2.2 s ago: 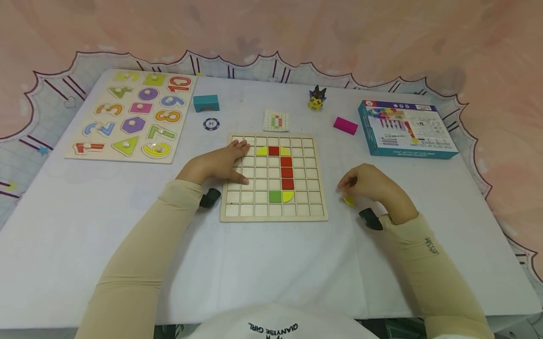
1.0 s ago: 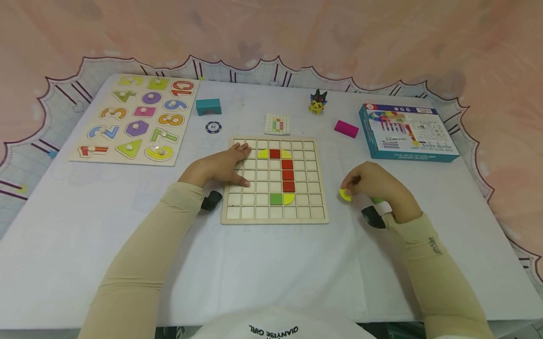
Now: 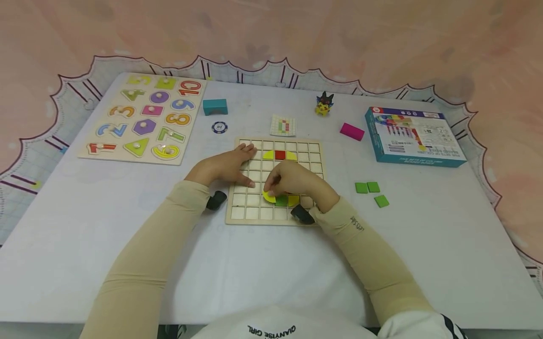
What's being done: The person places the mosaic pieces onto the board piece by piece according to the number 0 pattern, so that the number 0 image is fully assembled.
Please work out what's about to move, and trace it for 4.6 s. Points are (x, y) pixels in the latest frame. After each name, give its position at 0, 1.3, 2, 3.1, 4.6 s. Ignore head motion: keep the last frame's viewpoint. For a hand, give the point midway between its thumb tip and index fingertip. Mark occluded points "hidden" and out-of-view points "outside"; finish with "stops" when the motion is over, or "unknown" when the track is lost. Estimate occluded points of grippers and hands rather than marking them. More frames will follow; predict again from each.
green square mosaic piece: (361, 187) hidden (362, 187) (350, 183) (268, 166)
right hand: (262, 192) (302, 184) (353, 184) (344, 177) (260, 162)

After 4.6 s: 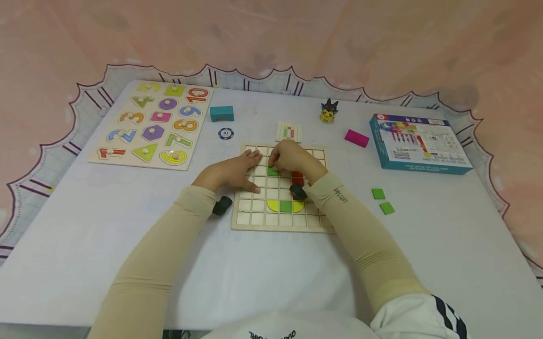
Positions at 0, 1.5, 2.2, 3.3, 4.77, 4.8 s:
green square mosaic piece: (378, 194) (379, 192) (371, 192) (275, 181) stops
right hand: (266, 167) (367, 191) (363, 186) (266, 176) (327, 182) (331, 183)

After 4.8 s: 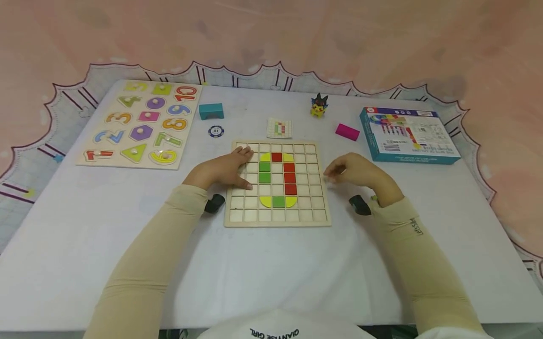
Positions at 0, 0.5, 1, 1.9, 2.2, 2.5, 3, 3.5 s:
green square mosaic piece: (375, 198) (375, 198) (377, 199) (375, 200) (375, 202) (359, 193) (297, 180) (266, 188)
right hand: (322, 178) (361, 183) (368, 196) (367, 199) (368, 196) (353, 186) (289, 176) (257, 183)

